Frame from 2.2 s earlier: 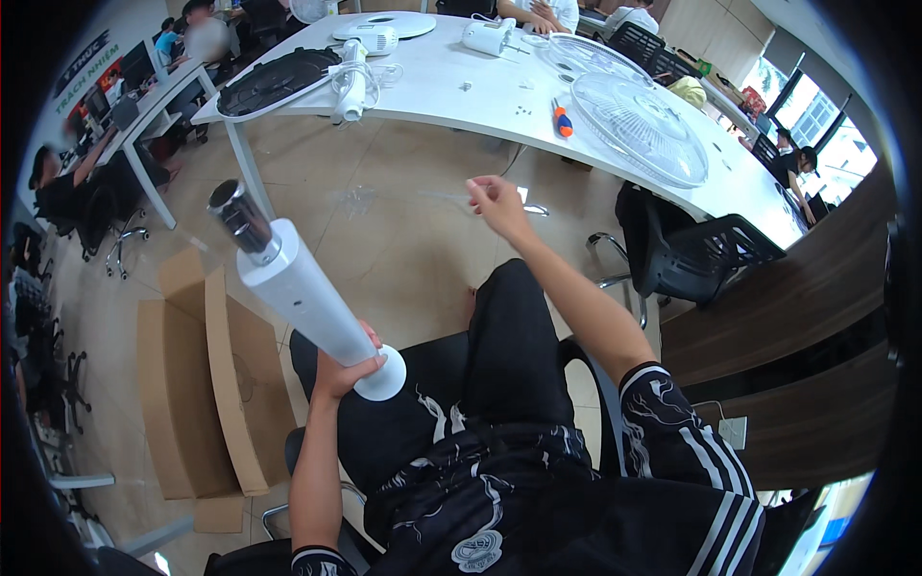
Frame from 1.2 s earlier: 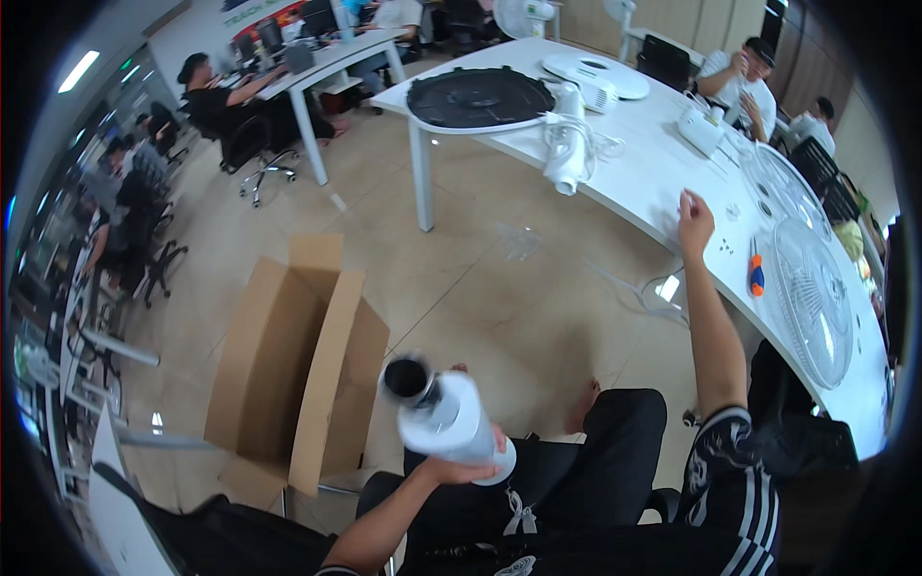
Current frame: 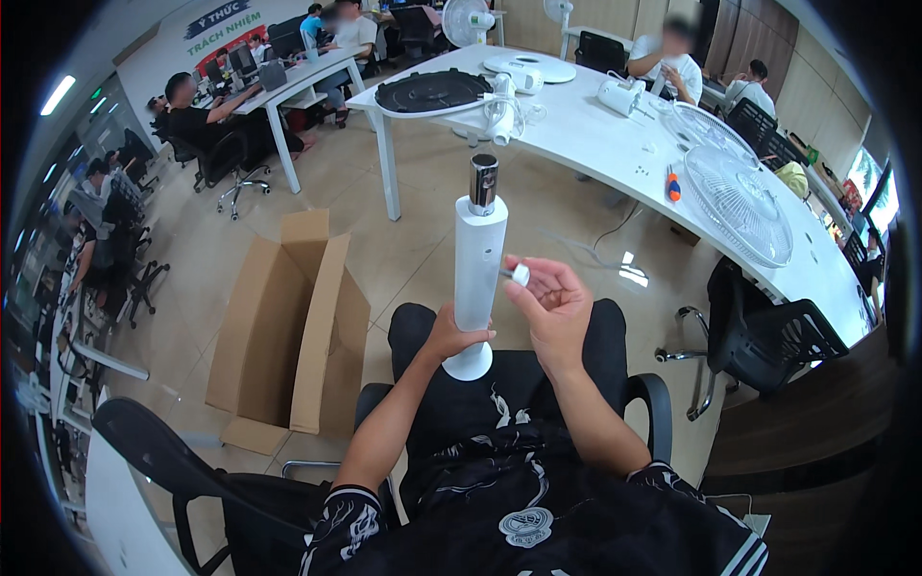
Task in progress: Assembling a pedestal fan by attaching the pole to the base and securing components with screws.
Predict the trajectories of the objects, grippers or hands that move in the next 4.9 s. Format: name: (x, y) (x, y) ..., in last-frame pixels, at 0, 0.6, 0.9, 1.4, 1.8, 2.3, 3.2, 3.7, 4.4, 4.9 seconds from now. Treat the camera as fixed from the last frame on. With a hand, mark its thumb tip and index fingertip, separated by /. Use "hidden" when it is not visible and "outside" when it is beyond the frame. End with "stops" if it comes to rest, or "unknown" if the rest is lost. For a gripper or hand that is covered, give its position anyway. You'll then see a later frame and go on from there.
white fan pole with chrome tip: (475, 274) (470, 265) (473, 272) (476, 293) (519, 304) (539, 310) (525, 310) stops
small white knob screw: (519, 274) (486, 254) (507, 268) (534, 278) (566, 290) (573, 288) (559, 274) (576, 281) (573, 282) (568, 280)
left hand: (491, 333)/(486, 320) (490, 324)/(484, 310) (501, 322)/(485, 301) (470, 314)/(478, 286) (505, 262)/(512, 213) (540, 220)/(549, 228) (523, 212)/(537, 223) (519, 211)/(534, 222) (513, 213)/(529, 221) (522, 214)/(536, 225)
right hand: (508, 288)/(516, 260) (481, 265)/(497, 241) (489, 277)/(513, 254) (511, 286)/(528, 260) (533, 300)/(553, 278) (556, 268)/(568, 306) (544, 280)/(548, 274) (554, 285)/(559, 269) (553, 284)/(561, 267) (554, 277)/(561, 260)

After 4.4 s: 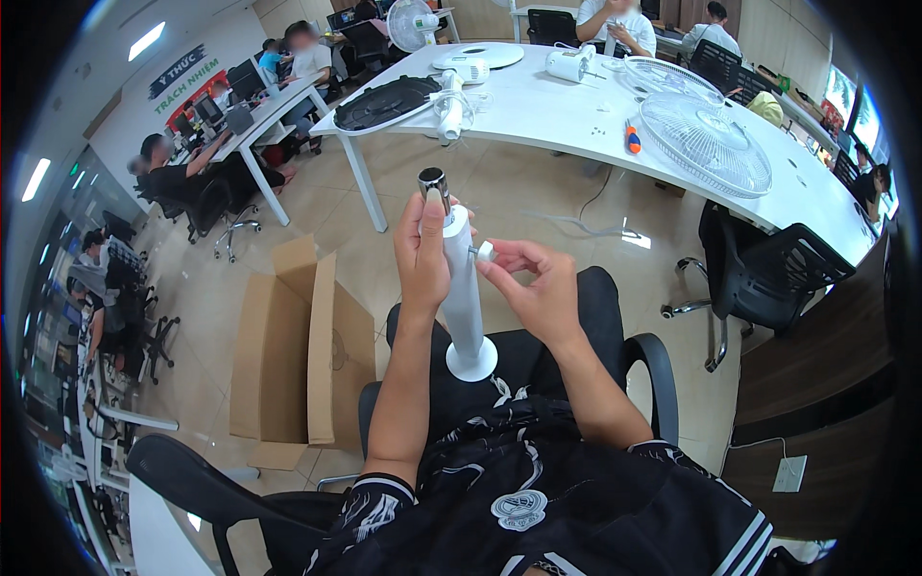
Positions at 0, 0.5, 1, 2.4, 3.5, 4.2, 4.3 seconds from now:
white fan pole with chrome tip: (461, 288) (464, 289) hidden hidden (465, 293) (480, 281) (479, 273)

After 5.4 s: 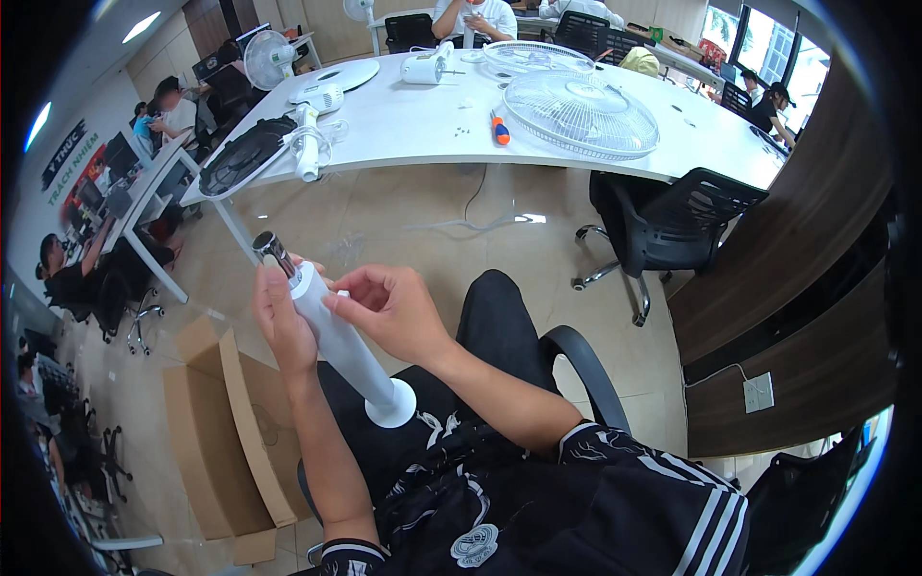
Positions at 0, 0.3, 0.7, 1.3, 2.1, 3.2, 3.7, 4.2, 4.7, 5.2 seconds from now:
white fan pole with chrome tip: (341, 343) (340, 340) (330, 343) (326, 342) (323, 345) (326, 341) (313, 347) (314, 324) (334, 310) (335, 316)
small white knob screw: (341, 297) (334, 304) (336, 301) (336, 302) (334, 298) (359, 298) (436, 140) (433, 133) stops
left hand: (265, 268)/(297, 264) (271, 269)/(297, 262) (264, 265)/(296, 261) (266, 267)/(298, 263) (262, 270)/(293, 266) (266, 267)/(297, 262) (229, 327)/(259, 312) (232, 313)/(258, 299) (256, 286)/(279, 281) (257, 291)/(280, 285)
right hand: (335, 313)/(338, 300) (340, 322)/(331, 303) (339, 324)/(334, 296) (345, 317)/(328, 292) (333, 313)/(331, 293) (365, 307)/(354, 295) (433, 145)/(442, 137) (437, 133)/(451, 120) (576, 146)/(576, 151) (594, 134)/(605, 133)

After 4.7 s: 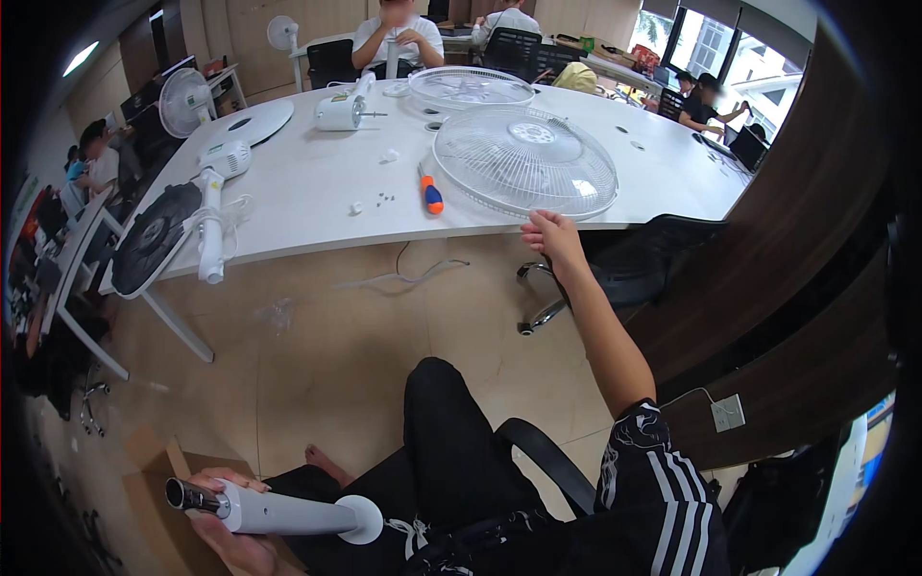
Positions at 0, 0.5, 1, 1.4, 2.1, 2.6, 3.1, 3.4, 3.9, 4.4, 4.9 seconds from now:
white fan pole with chrome tip: (282, 514) (286, 522) (269, 551) (258, 563) (270, 547) (324, 495) (320, 485) (287, 500) (282, 504) (293, 501) (315, 467)
white wire front fan grille: (524, 158) (531, 159) (528, 155) (529, 152) (528, 156) (522, 161) (524, 159) (526, 161) (526, 139) (584, 130) (588, 156)
left hand: (192, 513)/(211, 483) (197, 520)/(215, 489) (191, 562)/(203, 526) outside/(194, 546) (190, 561)/(203, 530) (173, 566)/(193, 520) (174, 542)/(198, 496) (181, 549)/(202, 506) (190, 554)/(208, 511) (181, 557)/(201, 507) (188, 524)/(214, 484)
right hand: (533, 214)/(531, 216) (552, 193)/(564, 190) (552, 186)/(559, 186) (554, 171)/(570, 166) (594, 167)/(614, 178) (599, 158)/(612, 165) (512, 144)/(539, 134) (517, 145)/(547, 138) (528, 110)/(560, 121) (594, 102)/(617, 125) (591, 134)/(616, 153)

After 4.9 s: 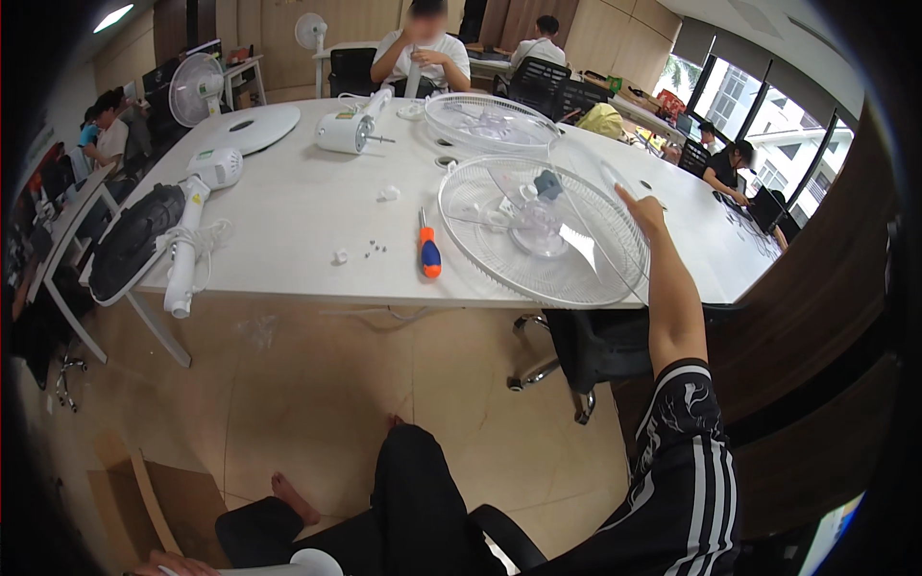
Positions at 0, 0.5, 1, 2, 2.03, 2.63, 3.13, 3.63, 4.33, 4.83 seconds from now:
white fan pole with chrome tip: (267, 572) hidden hidden outside outside hidden hidden hidden hidden hidden
white wire front fan grille: (608, 213) (602, 221) (600, 237) stops
larger white lobed knob screw: (506, 207) (506, 207) (452, 284) (281, 536) (275, 564) outside outside outside outside outside
right hand: (616, 190)/(639, 213) (590, 176)/(612, 176) (481, 200)/(485, 192) (266, 560)/(236, 523) outside outside unknown

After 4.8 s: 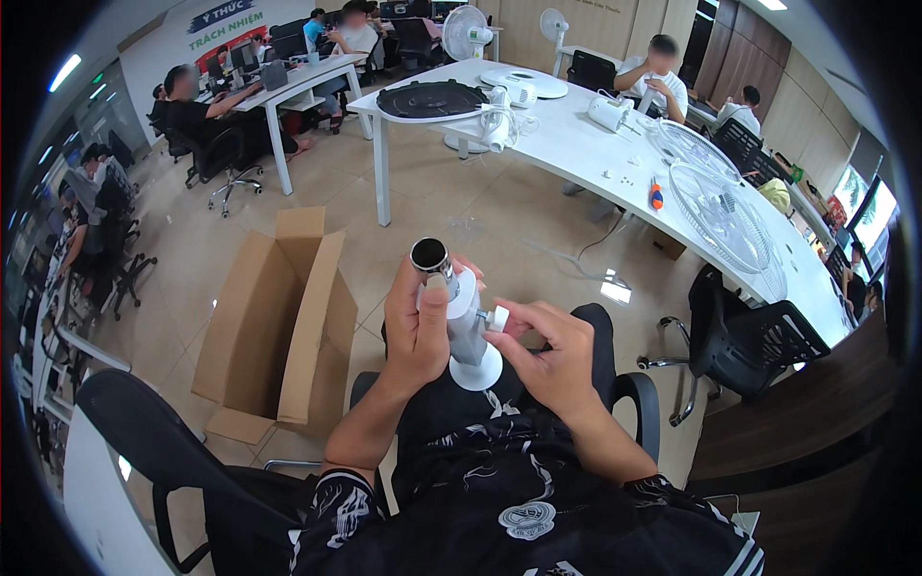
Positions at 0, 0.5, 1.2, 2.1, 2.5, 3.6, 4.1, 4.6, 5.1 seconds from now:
left hand: (434, 287)/(457, 267) (443, 283)/(464, 268) (442, 287)/(461, 269) (448, 290)/(468, 274) (451, 291)/(468, 275) (444, 287)/(463, 268) (456, 298)/(471, 274) (452, 292)/(467, 274) (448, 289)/(466, 269)
right hand: (495, 335)/(502, 315) (490, 334)/(502, 309) (509, 365)/(514, 311) (500, 370)/(507, 333) (494, 372)/(497, 332) (513, 355)/(502, 315) (496, 315)/(499, 293) (496, 332)/(507, 309) (510, 344)/(524, 304)

